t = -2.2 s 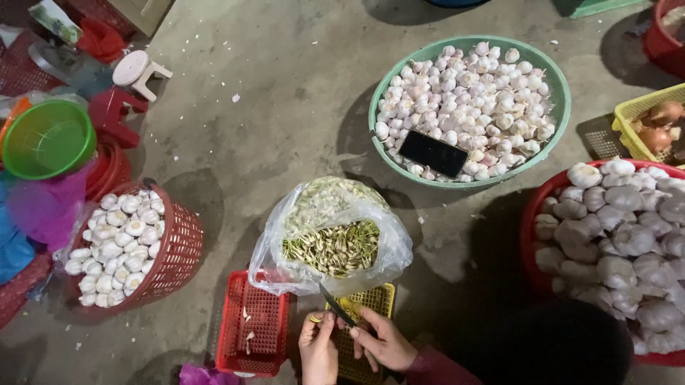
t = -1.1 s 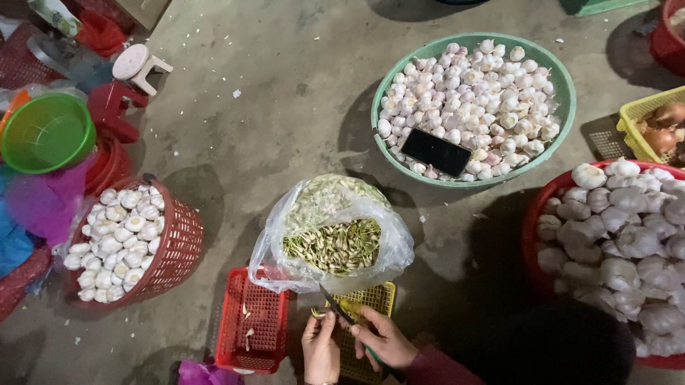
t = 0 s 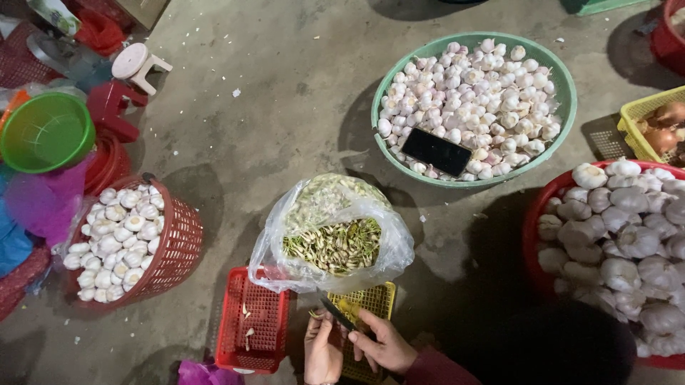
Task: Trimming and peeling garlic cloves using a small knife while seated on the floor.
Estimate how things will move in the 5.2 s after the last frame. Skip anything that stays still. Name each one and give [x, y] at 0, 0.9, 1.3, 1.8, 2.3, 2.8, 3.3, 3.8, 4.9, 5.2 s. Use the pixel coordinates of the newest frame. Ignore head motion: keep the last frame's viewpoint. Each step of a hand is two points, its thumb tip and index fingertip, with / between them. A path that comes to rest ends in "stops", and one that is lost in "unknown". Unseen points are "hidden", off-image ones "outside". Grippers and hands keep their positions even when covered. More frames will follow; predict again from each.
small knife with green handle: [341, 317] [344, 315] [341, 315] [352, 308] [339, 324] [345, 320] [348, 313] [357, 297] [340, 320] [342, 324]
sprouted garlic clove: [318, 314] [318, 313] [318, 314] [330, 313] [320, 314] [296, 306] [273, 298] [253, 292] stops
sprouted garlic clove: hidden hidden hidden hidden hidden hidden hidden [318, 270] [329, 317] [333, 313]
left hand: [326, 318]/[329, 315] [326, 317]/[334, 314] [328, 319]/[332, 313] [338, 315]/[338, 311] [327, 334]/[330, 326] [276, 297]/[266, 280] [314, 259]/[307, 253] [321, 280]/[317, 266] [321, 317]/[325, 314] [326, 324]/[327, 315]
right hand: [353, 338]/[345, 306] [355, 336]/[348, 305] [354, 336]/[346, 307] [359, 322]/[357, 295] [348, 338]/[337, 313] [349, 337]/[342, 306] [352, 325]/[343, 309] [362, 300]/[352, 283] [352, 334]/[339, 309] [353, 336]/[343, 308]

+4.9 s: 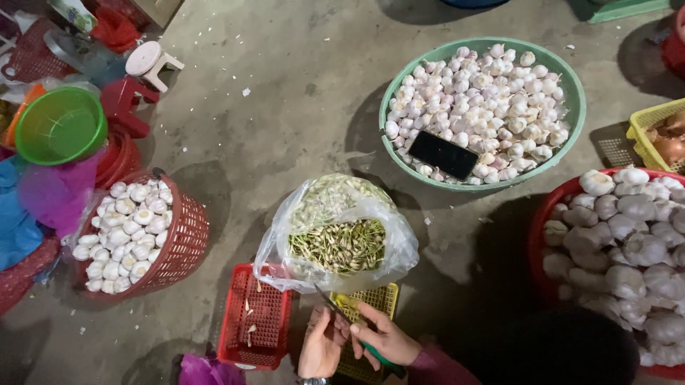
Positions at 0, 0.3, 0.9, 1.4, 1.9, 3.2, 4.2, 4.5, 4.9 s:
small knife with green handle: [344, 315] [345, 319] [342, 316] [343, 316] [344, 316] [344, 325] [353, 312] [358, 306] [357, 306]
left hand: [324, 312]/[329, 309] [329, 319]/[330, 310] [327, 320]/[329, 312] [328, 320]/[331, 313] [334, 322]/[335, 317] [329, 327]/[326, 320] [330, 258]/[326, 258] [338, 261]/[329, 252] [335, 265]/[331, 254]
right hand: [355, 329]/[343, 304] [356, 331]/[346, 304] [354, 333]/[343, 308] [354, 333]/[343, 305] [356, 330]/[346, 309] [351, 336]/[340, 301] [358, 323]/[352, 313] [364, 317]/[358, 309] [362, 315]/[361, 298]

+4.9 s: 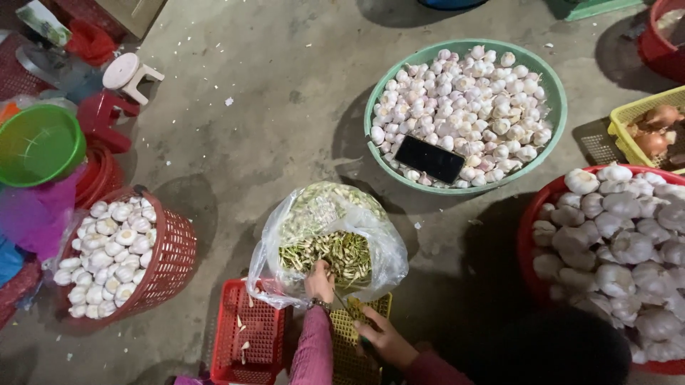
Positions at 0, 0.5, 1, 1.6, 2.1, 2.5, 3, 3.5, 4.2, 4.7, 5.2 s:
small knife with green handle: [353, 318] [355, 329] [373, 320] [348, 337] [351, 341] [351, 337] [343, 334] [353, 339] [346, 321] [371, 302] [374, 302]
sprouted garlic clove: [322, 260] [331, 306] [320, 318] [328, 325] [329, 325] [331, 325] [314, 333] [328, 324] [327, 318] [242, 328] [241, 341]
left hand: [329, 274]/[326, 263] [336, 319]/[335, 313] [315, 325]/[317, 320] [322, 328]/[333, 322] [323, 329]/[332, 325] [325, 329]/[331, 323] [328, 330]/[323, 326] [329, 329]/[326, 320] [336, 322]/[335, 313] [278, 318]/[277, 317] [331, 263]/[334, 270]
right hand: [358, 327]/[357, 309] [354, 320]/[345, 313] [365, 299]/[376, 277] [357, 340]/[346, 318] [356, 339]/[342, 320] [352, 335]/[340, 317] [348, 342]/[342, 306] [355, 335]/[343, 320] [350, 332]/[344, 306] [367, 299]/[372, 278] [372, 298]/[366, 289]

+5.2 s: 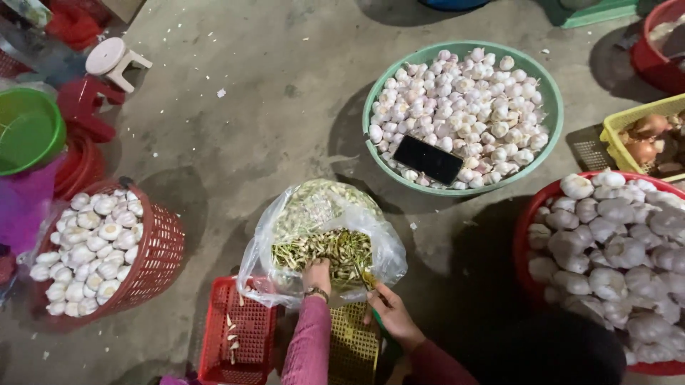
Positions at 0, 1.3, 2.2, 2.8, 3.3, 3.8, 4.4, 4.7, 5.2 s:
small knife with green handle: [369, 301] [359, 316] [364, 317] [374, 313] [364, 329] [348, 340] [351, 345] [352, 341] [339, 338]
sprouted garlic clove: hidden [328, 299] [330, 297] [336, 296] [320, 322] [327, 330] [328, 321] [330, 324] [323, 331]
left hand: [325, 260]/[328, 267] [320, 299]/[331, 298] [320, 303]/[330, 302] [326, 299]/[331, 298] [327, 339]/[324, 312] [331, 340]/[335, 330] [320, 331]/[324, 321] [323, 333]/[325, 322] [320, 337]/[319, 325]
right hand: [368, 296]/[362, 287] [360, 315]/[349, 296] [370, 313]/[356, 298] [378, 308]/[364, 294] [366, 323]/[356, 307] [352, 342]/[338, 335] [356, 347]/[347, 318] [362, 342]/[355, 314] [351, 354]/[339, 318]

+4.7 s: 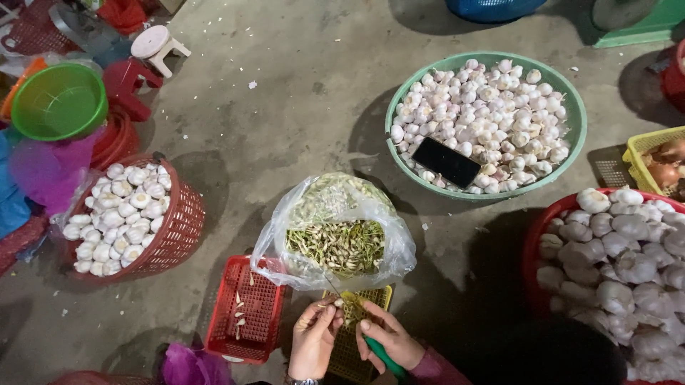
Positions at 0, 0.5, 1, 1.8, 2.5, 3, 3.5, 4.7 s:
right hand: [366, 324]/[360, 298] [355, 332]/[346, 298] [357, 333]/[349, 300] [356, 329]/[348, 301] [363, 320]/[354, 296] [361, 325]/[355, 301] [361, 321]/[348, 303] [363, 318]/[349, 295]

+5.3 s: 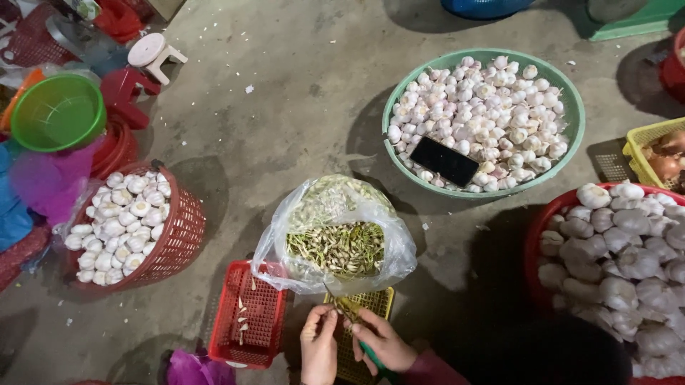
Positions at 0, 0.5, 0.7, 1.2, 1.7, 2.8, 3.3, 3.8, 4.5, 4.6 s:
small knife with green handle: [351, 320] [344, 319] [343, 321] [351, 312] [364, 309] [357, 340] [355, 325] stops
sprouted garlic clove: [333, 309] [324, 310] [325, 312] [240, 316] stops
sprouted garlic clove: hidden hidden hidden hidden [328, 267] [323, 302] [337, 313] stops
left hand: [335, 316]/[337, 311] [331, 327]/[329, 313] [333, 330]/[331, 317] [328, 265]/[327, 254] [331, 266]/[326, 264] [313, 310]/[326, 308] [326, 319]/[332, 315] stops
right hand: [355, 327]/[345, 313] [351, 333]/[348, 307] [350, 333]/[343, 312] [356, 322]/[349, 310] [364, 312]/[365, 294] [353, 334]/[341, 309] [363, 328]/[347, 313] [364, 330]/[353, 309] [361, 326]/[348, 309] [361, 325]/[348, 307]

